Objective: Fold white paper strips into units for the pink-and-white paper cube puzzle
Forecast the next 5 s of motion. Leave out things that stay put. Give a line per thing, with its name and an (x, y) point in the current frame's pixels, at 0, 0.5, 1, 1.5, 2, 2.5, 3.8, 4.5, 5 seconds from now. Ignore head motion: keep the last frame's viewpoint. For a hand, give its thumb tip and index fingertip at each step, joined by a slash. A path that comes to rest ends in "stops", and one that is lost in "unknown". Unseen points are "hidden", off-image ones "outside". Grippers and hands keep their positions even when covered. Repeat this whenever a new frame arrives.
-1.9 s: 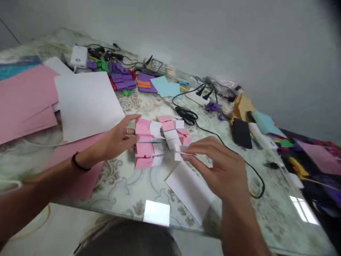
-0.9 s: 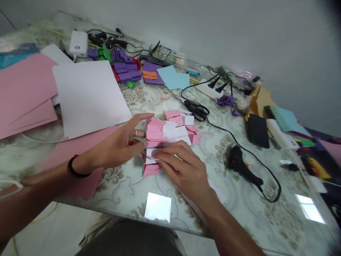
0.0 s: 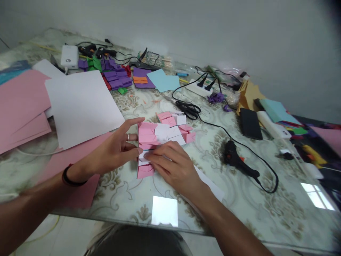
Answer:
pink-and-white folded paper puzzle with teal inside: (152, 149) (156, 135) (159, 140) (156, 145) (155, 146) (153, 147) (148, 149) (144, 154) (143, 152)
left hand: (144, 150)/(146, 120) (144, 143)/(135, 104) (145, 148)/(142, 112) (153, 154)/(143, 165) (151, 156)/(137, 165) (149, 157)/(149, 160) (148, 145)/(144, 134) (139, 146)/(142, 129) (137, 135)/(135, 125)
right hand: (151, 158)/(145, 158) (167, 149)/(197, 120) (159, 156)/(159, 147) (155, 160)/(157, 150) (155, 160)/(155, 155) (154, 161)/(153, 157) (162, 147)/(161, 157) (149, 173)/(149, 152) (154, 172)/(151, 155)

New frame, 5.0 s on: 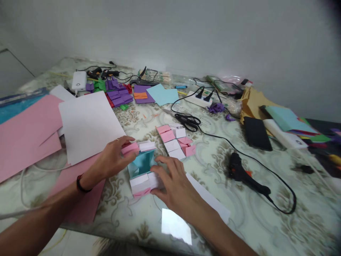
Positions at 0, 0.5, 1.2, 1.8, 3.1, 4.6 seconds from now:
pink-and-white folded paper puzzle with teal inside: (142, 167) (142, 169) (142, 170) (142, 175) (147, 175) (147, 176)
left hand: (137, 151)/(135, 141) (133, 147)/(145, 146) (134, 148)/(139, 143) (133, 150)/(139, 144) (133, 163)/(133, 168) (136, 154)/(141, 158)
right hand: (154, 187)/(150, 171) (157, 186)/(149, 184) (155, 188)/(151, 189) (154, 196)/(147, 192) (157, 162)/(154, 164) (153, 166)/(155, 168)

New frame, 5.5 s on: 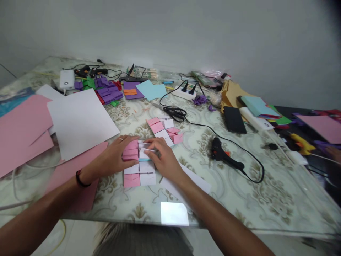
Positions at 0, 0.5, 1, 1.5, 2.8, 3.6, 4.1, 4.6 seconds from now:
pink-and-white folded paper puzzle with teal inside: (139, 163) (139, 165) (141, 166) (143, 165) (138, 161) (137, 172) (135, 175) (132, 180)
left hand: (136, 159)/(139, 138) (135, 158)/(140, 139) (136, 163)/(144, 144) (138, 167)/(145, 146) (135, 155)/(135, 161) (137, 155)/(140, 150) stops
right hand: (145, 150)/(148, 153) (141, 158)/(143, 149) (147, 165)/(141, 140) (150, 167)/(146, 141) (146, 171)/(144, 149) (146, 159)/(147, 152) (144, 161)/(141, 156) (141, 167)/(141, 162)

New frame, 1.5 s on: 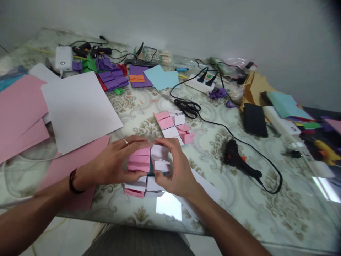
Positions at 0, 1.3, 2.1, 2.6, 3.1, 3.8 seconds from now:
pink-and-white folded paper puzzle with teal inside: (149, 168) (144, 166) (143, 179) (138, 180) (136, 187) (136, 179)
left hand: (142, 169)/(152, 146) (140, 157)/(140, 164) (143, 159)/(146, 152) (143, 154)/(146, 149) (144, 156)/(146, 150) (137, 149)/(140, 146)
right hand: (157, 170)/(155, 141) (153, 178)/(153, 153) (154, 164)/(155, 154) (150, 164)/(147, 158) (146, 170)/(147, 165) (192, 111)/(185, 108)

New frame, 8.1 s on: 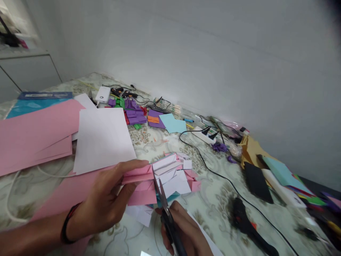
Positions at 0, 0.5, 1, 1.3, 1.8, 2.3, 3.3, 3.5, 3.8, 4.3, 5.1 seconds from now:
pink-and-white folded paper puzzle with teal inside: (153, 186) (153, 183) (150, 185) (147, 208) (150, 218) (158, 215) (159, 215) (158, 212) (157, 210) (159, 218) (157, 223)
black-handled scissors: (167, 217) (194, 212) (215, 208) (225, 206) (220, 212) stops
left hand: (131, 179)/(146, 165) (131, 179)/(145, 167) (139, 162)/(141, 155) (145, 181)/(146, 180) (149, 188)/(151, 193) (152, 191)/(155, 194) (156, 193)/(160, 192) (157, 189)/(156, 192) (156, 187)/(153, 189) (153, 178)/(150, 184) (153, 190)/(153, 194)

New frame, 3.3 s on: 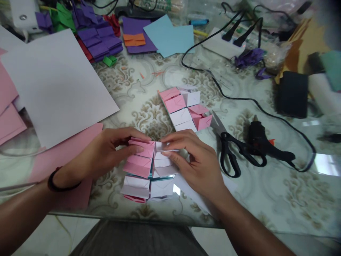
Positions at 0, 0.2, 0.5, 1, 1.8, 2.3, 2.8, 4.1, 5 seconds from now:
pink-and-white folded paper puzzle with teal inside: (150, 171) (149, 168) (148, 166) (153, 172) (151, 176) (148, 169) (145, 169) (150, 183) (144, 180)
left hand: (144, 149)/(150, 145) (143, 145)/(144, 147) (142, 142)/(139, 144) (136, 132)/(135, 139) (142, 144)/(143, 149) (138, 137)/(137, 141) (133, 135)/(131, 141) (141, 146)/(141, 150) (136, 154)/(135, 161)
right hand: (164, 149)/(164, 153) (165, 149)/(167, 152) (165, 147)/(164, 149) (164, 144)/(160, 146) (159, 164)/(154, 171) (164, 162)/(159, 169) (161, 166)/(154, 174) (163, 154)/(152, 156) (157, 152)/(157, 160)

